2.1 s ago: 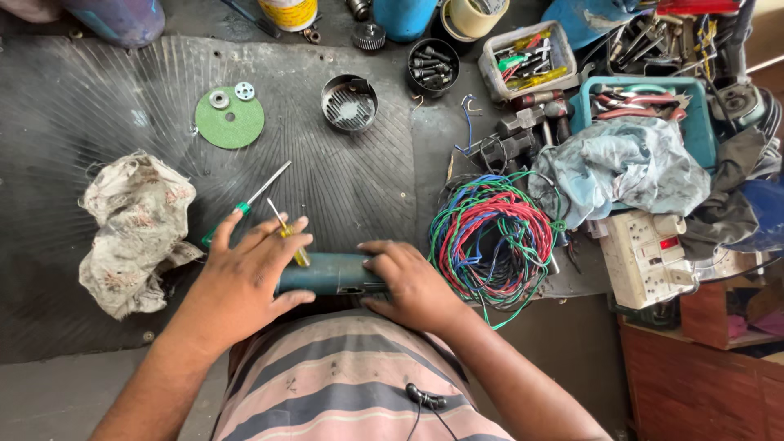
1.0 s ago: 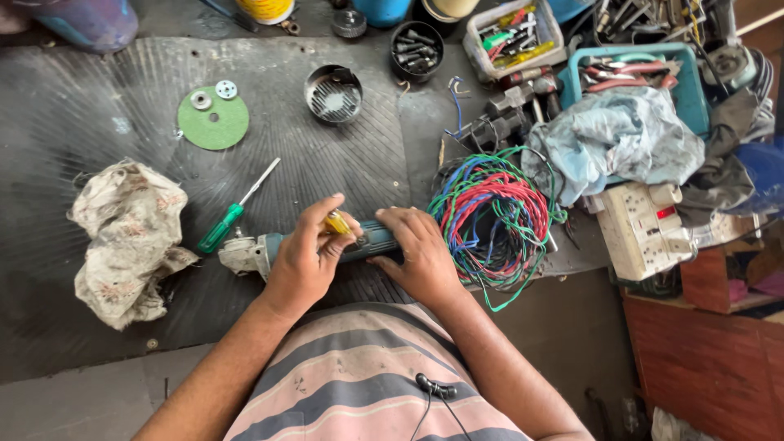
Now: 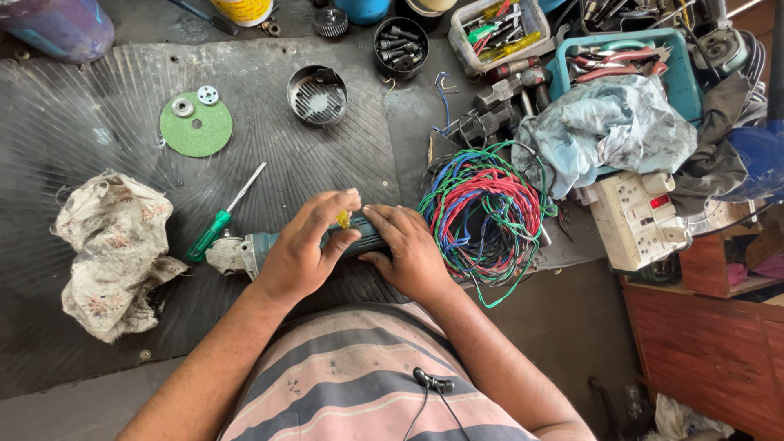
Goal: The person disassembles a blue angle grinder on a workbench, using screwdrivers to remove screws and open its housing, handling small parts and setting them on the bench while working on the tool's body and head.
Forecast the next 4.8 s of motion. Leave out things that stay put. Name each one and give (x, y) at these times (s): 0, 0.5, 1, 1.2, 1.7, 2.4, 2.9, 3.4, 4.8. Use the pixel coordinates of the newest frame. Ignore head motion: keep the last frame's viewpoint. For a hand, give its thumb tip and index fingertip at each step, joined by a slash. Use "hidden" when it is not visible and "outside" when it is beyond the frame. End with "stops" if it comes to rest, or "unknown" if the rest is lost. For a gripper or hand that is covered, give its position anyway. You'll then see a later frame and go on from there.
blue angle grinder: (303, 246) (302, 250) (305, 251) (305, 252) (304, 254) (304, 251) (303, 252) (303, 250) (288, 258)
yellow-handled screwdriver: (344, 220) (345, 223) (288, 228) (263, 230) stops
green-handled screwdriver: (227, 211) (227, 211) (242, 197) (234, 200) (299, 229) (360, 221) (354, 228) (363, 236) (350, 227)
left hand: (359, 233)/(351, 193) (361, 227)/(357, 207) (255, 203)/(248, 179) (252, 203)/(240, 182) (309, 233)/(300, 228) (356, 238)/(349, 227) (353, 243)/(351, 232) (355, 245)/(355, 232) (360, 226)/(364, 215)
right hand: (364, 260)/(367, 208) (364, 261)/(365, 210) (367, 260)/(369, 211) (367, 260)/(369, 210) (418, 215)/(378, 194) (370, 196)/(350, 179) (374, 211)/(367, 197) (387, 226)/(377, 230) (375, 183)/(366, 189)

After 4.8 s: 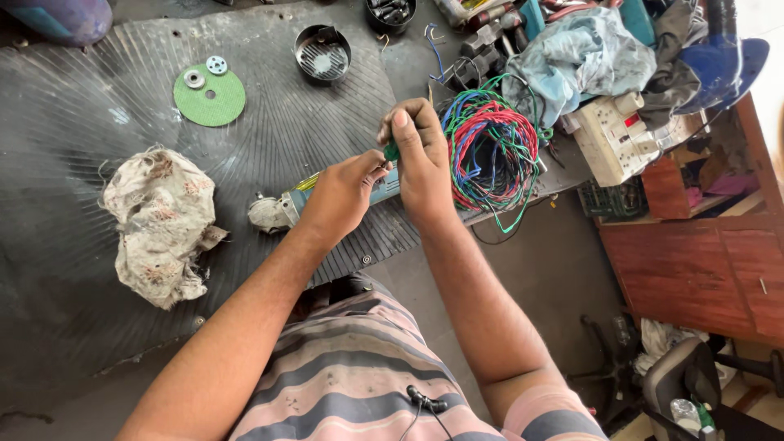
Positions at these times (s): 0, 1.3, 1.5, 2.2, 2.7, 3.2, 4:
green-handled screwdriver: (391, 153) (386, 144) (386, 140) (384, 140) (387, 140) (385, 123) (379, 124)
left hand: (391, 160)/(394, 149) (373, 171)/(378, 160) (371, 173)/(373, 162) (375, 171)/(374, 154) (379, 175)/(372, 163) (379, 170)/(374, 157) (386, 169)/(376, 153)
right hand: (404, 115)/(394, 123) (398, 113)/(379, 122) (395, 118)/(381, 131) (382, 91)/(388, 122) (379, 95)/(389, 131) (380, 94)/(380, 121) (367, 71)/(374, 134)

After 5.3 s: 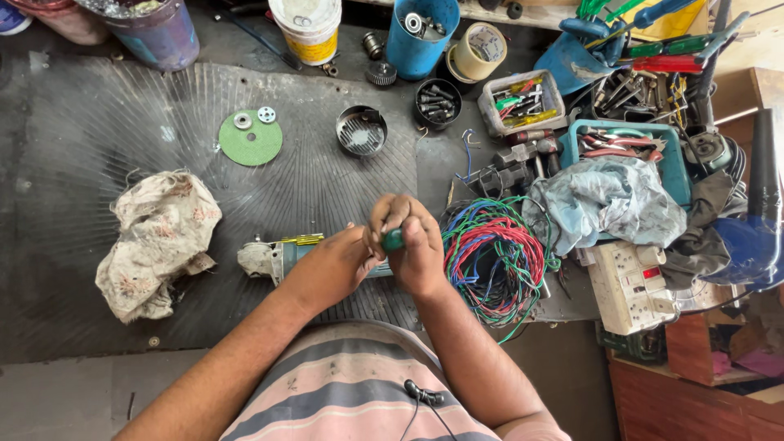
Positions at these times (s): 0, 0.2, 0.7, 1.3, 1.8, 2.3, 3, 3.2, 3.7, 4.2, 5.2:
yellow-handled screwdriver: (292, 240) (292, 240) (292, 240) (292, 240) (292, 240) (292, 240) (292, 240) (292, 240) (292, 240) (292, 240) (307, 262)
green-handled screwdriver: (391, 243) (386, 243) (383, 244) (363, 253) (362, 234) (375, 230) (375, 222) (382, 222) (423, 220) (396, 210) (387, 221)
left hand: (382, 259)/(385, 244) (382, 259)/(379, 242) (374, 268)/(380, 246) (371, 262)/(375, 248) (366, 255)/(372, 241) (370, 252)/(369, 243) (372, 247)/(373, 233) (375, 250)/(373, 241) (383, 266)/(369, 253) (375, 146)/(356, 130) (301, 282)/(302, 252)
right hand: (415, 224)/(392, 230) (367, 269)/(376, 236) (374, 257)/(381, 247) (368, 267)/(380, 236) (363, 253)/(371, 226) (361, 243)/(383, 234) (369, 233)/(377, 216) (386, 224)/(379, 214) (422, 226)/(425, 204) (397, 230)/(401, 189) (350, 290)/(358, 240)

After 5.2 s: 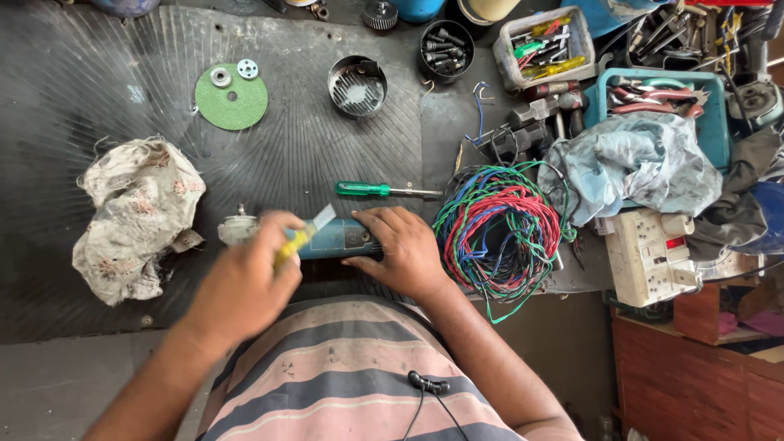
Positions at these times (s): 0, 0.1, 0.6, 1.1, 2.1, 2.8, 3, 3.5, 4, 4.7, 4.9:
yellow-handled screwdriver: (301, 238) (318, 265) (335, 257) (328, 251) hidden (337, 250) (342, 249) (347, 242) (346, 269) (284, 223) (286, 224)
small dark brush cover plate: (356, 236) (356, 236) (356, 236) (356, 236) (356, 236) (356, 236) (359, 235) (387, 230) (373, 171) (354, 88) (354, 88)
left hand: (295, 259)/(295, 227) (313, 285)/(321, 252) (326, 281)/(328, 259) (320, 257)/(316, 249) (364, 246)/(366, 236) (322, 276)/(342, 249) (332, 276)/(344, 250) (337, 266)/(344, 245) (331, 288)/(338, 269) (284, 257)/(295, 228) (301, 262)/(309, 221)
right hand: (349, 265)/(356, 213) (348, 262)/(357, 212) (351, 264)/(356, 212) (351, 264)/(355, 212) (363, 249)/(366, 223) (355, 262)/(354, 209) (358, 254)/(355, 217) (365, 217)/(368, 211) (370, 90)/(374, 100) (360, 265)/(360, 214) (362, 267)/(362, 221)

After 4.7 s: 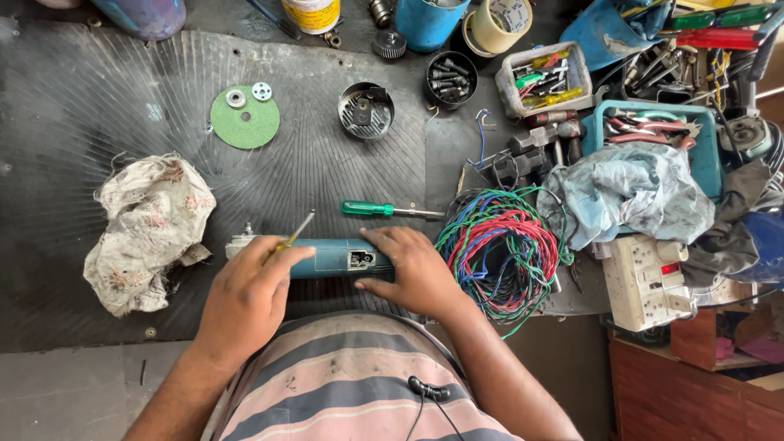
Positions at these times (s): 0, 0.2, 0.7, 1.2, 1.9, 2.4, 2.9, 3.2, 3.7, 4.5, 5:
blue angle grinder: (318, 257) (320, 262) (319, 273) (315, 298) (320, 313) (330, 248) (321, 241) (321, 241) (321, 253) stops
yellow-handled screwdriver: (292, 240) (293, 241) (272, 275) (253, 297) (319, 272) (331, 281) (335, 283) (408, 279) (396, 277) (387, 270) (389, 264)
left hand: (289, 274)/(302, 245) (305, 279)/(315, 239) (280, 310)/(286, 264) (274, 307)/(261, 286) (331, 281)/(331, 272) (348, 285)/(349, 260) (343, 295)/(346, 265) (354, 288)/(375, 252) (329, 275)/(349, 228) (337, 285)/(353, 239) (335, 279)/(346, 232)
right hand: (362, 282)/(364, 232) (365, 284)/(366, 239) (371, 294)/(369, 255) (379, 313)/(373, 267) (385, 322)/(377, 289) (381, 280)/(388, 259) (369, 302)/(376, 283) (405, 272)/(383, 273) (392, 287)/(396, 261) (378, 274)/(391, 266) (378, 263)/(391, 258)

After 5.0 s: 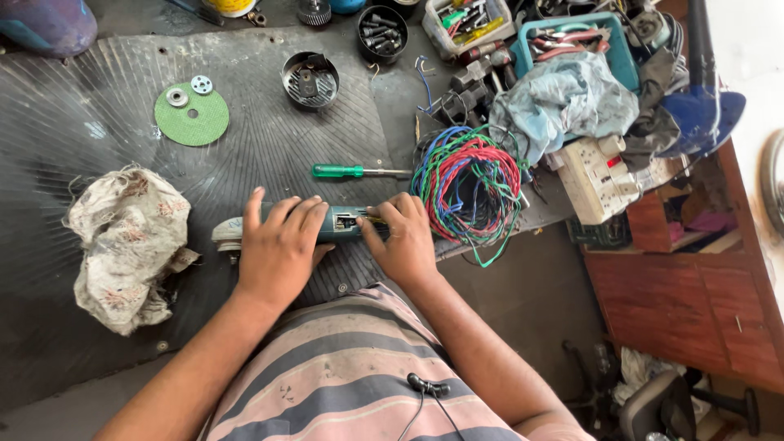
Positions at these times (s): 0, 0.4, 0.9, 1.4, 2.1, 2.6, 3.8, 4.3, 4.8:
blue angle grinder: (306, 227) (303, 215) (306, 239) (302, 226) (294, 216) (297, 225) (306, 242) (284, 227) (292, 245)
yellow-handled screwdriver: (372, 219) (370, 202) hidden hidden (375, 220) (364, 205) (359, 220) hidden hidden
left hand: (327, 248)/(325, 199) (305, 245)/(306, 188) (304, 267)/(294, 230) (301, 246)/(288, 227) (303, 242)/(297, 193) (304, 254)/(293, 207) (315, 273)/(310, 220) (301, 218)/(288, 236) (300, 239)/(300, 247)
right hand: (362, 221)/(373, 213) (358, 203)/(370, 200) (357, 223)/(373, 234) (349, 216)/(359, 231) (382, 229)/(379, 217) (365, 218)/(358, 204) (365, 219)/(362, 214) (353, 219)/(351, 238) (357, 233)/(363, 251)

